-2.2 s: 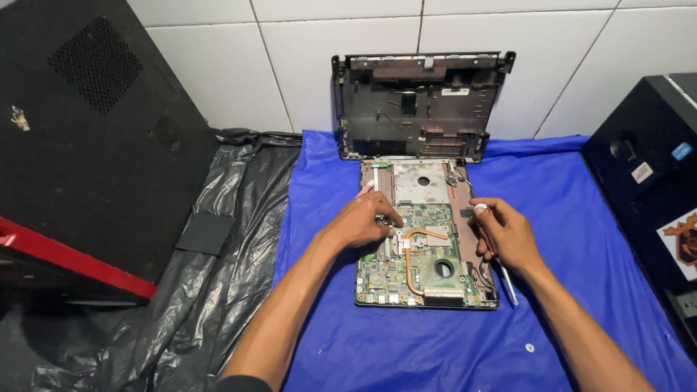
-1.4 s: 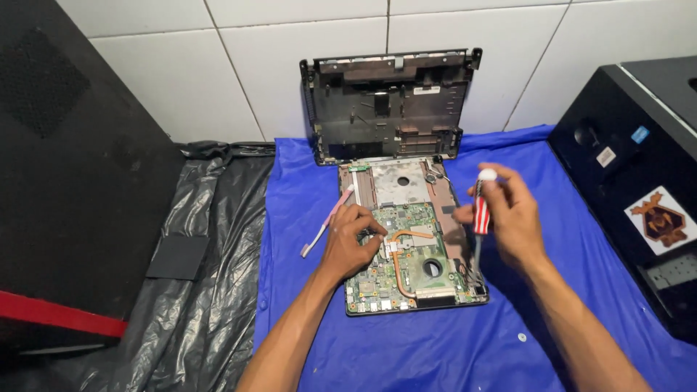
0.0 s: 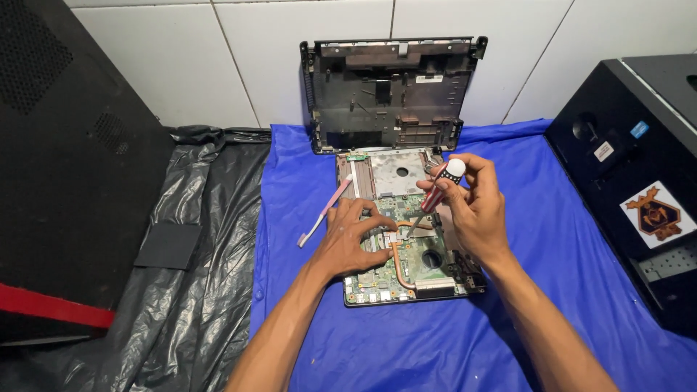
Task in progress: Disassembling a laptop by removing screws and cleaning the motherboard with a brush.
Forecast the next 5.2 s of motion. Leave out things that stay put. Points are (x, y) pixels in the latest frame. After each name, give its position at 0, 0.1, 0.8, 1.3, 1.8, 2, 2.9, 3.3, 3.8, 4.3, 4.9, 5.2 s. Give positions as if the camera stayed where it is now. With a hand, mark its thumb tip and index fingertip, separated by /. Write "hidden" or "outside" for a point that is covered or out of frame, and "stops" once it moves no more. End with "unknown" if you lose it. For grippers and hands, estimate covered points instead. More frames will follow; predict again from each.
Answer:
red and white flag-patterned screwdriver: (431, 200) (431, 201) (410, 217) (408, 219) (407, 220) (406, 221) (393, 227) (398, 225) (396, 223) (396, 214) (411, 196) (407, 198)
left hand: (393, 255)/(392, 229) (394, 256)/(393, 229) (384, 245)/(387, 229) (385, 245)/(388, 228) (385, 245)/(388, 227) (386, 245)/(388, 229) (385, 243)/(387, 229) (385, 242)/(389, 228) (387, 240)/(384, 229) (383, 235)/(384, 223) (379, 232)/(378, 220) (378, 231)/(379, 224)
right hand: (444, 179)/(456, 158) (443, 180)/(455, 158) (424, 202)/(434, 177) (414, 206)/(424, 178) (416, 207)/(426, 179) (417, 209)/(427, 179) (394, 219)/(390, 189) (397, 212)/(400, 182) (409, 205)/(394, 178) (398, 211)/(405, 170) (421, 191)/(443, 151) (417, 194)/(438, 154)

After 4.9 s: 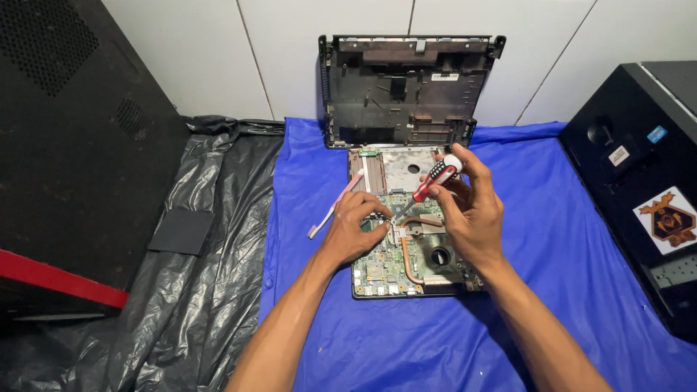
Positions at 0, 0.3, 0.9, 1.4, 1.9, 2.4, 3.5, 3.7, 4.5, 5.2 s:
red and white flag-patterned screwdriver: (424, 192) (420, 194) (416, 194) (410, 186) (410, 185) (412, 189) (407, 185) (408, 186) (408, 186) (426, 176)
right hand: (434, 187)/(458, 147) (430, 190)/(453, 151) (426, 190)/(444, 152) (414, 179)/(422, 137) (424, 167)/(414, 140) (418, 173)/(412, 147) (418, 166)/(405, 138) (408, 174)/(406, 136) (414, 172)/(407, 136) (429, 173)/(441, 120)

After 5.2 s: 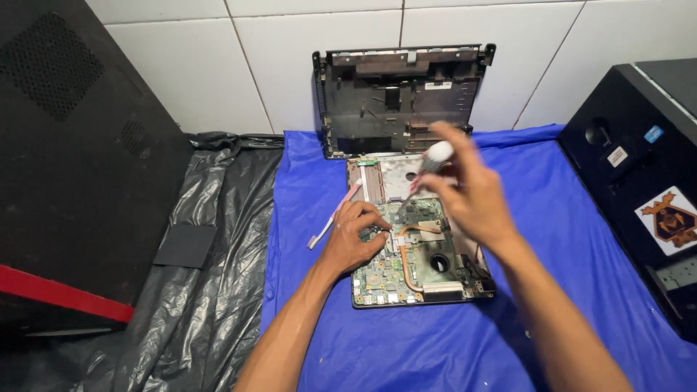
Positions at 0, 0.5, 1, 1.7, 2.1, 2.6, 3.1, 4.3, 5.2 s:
red and white flag-patterned screwdriver: (418, 184) (477, 186) (467, 191) (466, 196) (495, 212) (473, 230) (473, 230) (497, 188) (466, 189)
left hand: (386, 236)/(386, 229) (386, 236)/(390, 226) (386, 236)/(390, 228) (388, 236)/(391, 229) (388, 240)/(388, 230) (390, 236)/(391, 227) (393, 231)/(400, 221) (409, 247)/(411, 232) (408, 248)/(410, 233)
right hand: (421, 181)/(431, 129) (487, 179)/(516, 143) (476, 186)/(498, 148) (475, 192)/(496, 141) (482, 210)/(484, 180) (459, 237)/(464, 222) (459, 237)/(463, 220) (489, 172)/(526, 136) (459, 174)/(488, 140)

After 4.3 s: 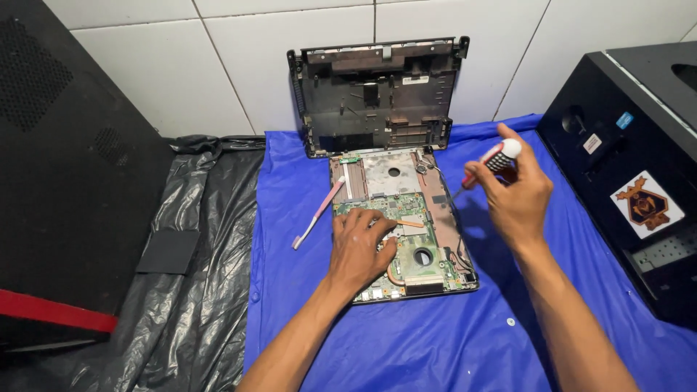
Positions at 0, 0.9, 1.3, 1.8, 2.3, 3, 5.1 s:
red and white flag-patterned screwdriver: (474, 179) (444, 181) (439, 184) (434, 187) (432, 186) (433, 185) (492, 227)
right hand: (465, 163)/(499, 126) (436, 167)/(463, 131) (430, 172)/(454, 133) (433, 174)/(445, 138) (433, 174)/(439, 138) (437, 169)/(445, 137) unknown

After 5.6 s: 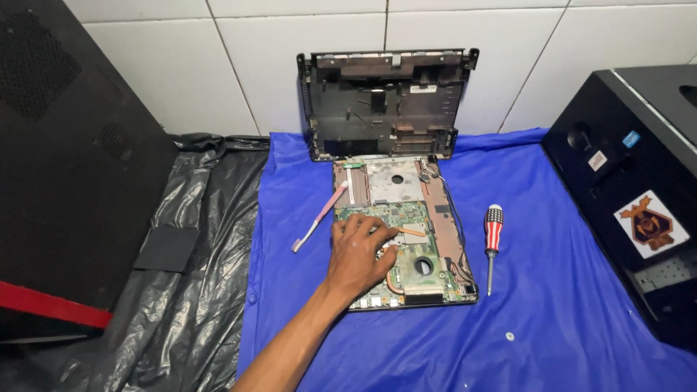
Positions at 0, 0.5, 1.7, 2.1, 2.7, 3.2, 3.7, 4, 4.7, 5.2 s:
red and white flag-patterned screwdriver: (492, 243) (492, 243) (492, 243) (492, 243) (492, 243) (492, 243) (490, 240) (486, 219) (451, 194) (448, 196)
left hand: (392, 250)/(394, 236) (396, 249)/(397, 232) (392, 243)/(390, 224) (397, 252)/(389, 229) (396, 242)/(391, 223) (396, 243)/(389, 227) (402, 250)/(402, 229) (411, 255)/(413, 232) stops

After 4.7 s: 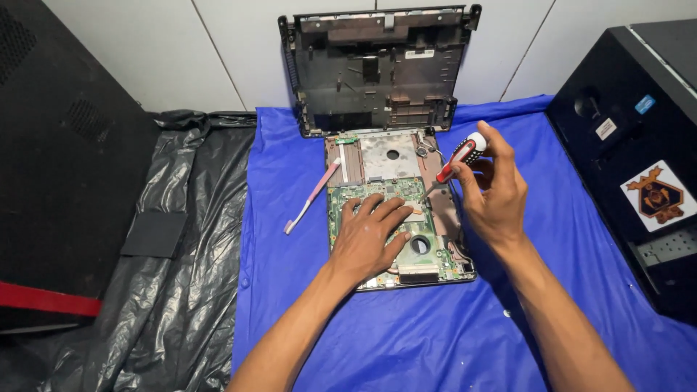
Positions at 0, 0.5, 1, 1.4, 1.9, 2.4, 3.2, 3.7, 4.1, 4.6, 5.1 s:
red and white flag-patterned screwdriver: (448, 172) (445, 174) (443, 174) (441, 168) (432, 173) (435, 170) (488, 167) (483, 189) (482, 199) stops
heatsink with copper heat pipe: (401, 230) (401, 230) (401, 230) (401, 230) (401, 230) (401, 230) (401, 230) (390, 232) (385, 233) (325, 230) (271, 236)
left hand: (405, 237)/(409, 212) (406, 237)/(409, 212) (406, 238)/(410, 212) (405, 237)/(409, 212) (405, 238)/(409, 213) (405, 238)/(409, 213) (401, 233)/(402, 207) (395, 231)/(387, 206) (393, 227)/(385, 208) (332, 217)/(327, 198) (276, 218)/(277, 198)
right hand: (453, 162)/(482, 125) (454, 163)/(480, 126) (448, 158)/(464, 123) (452, 149)/(453, 112) (439, 154)/(445, 118) (441, 158)/(447, 117) (504, 143)/(534, 112) (485, 167)/(501, 148) (475, 179)/(488, 160) stops

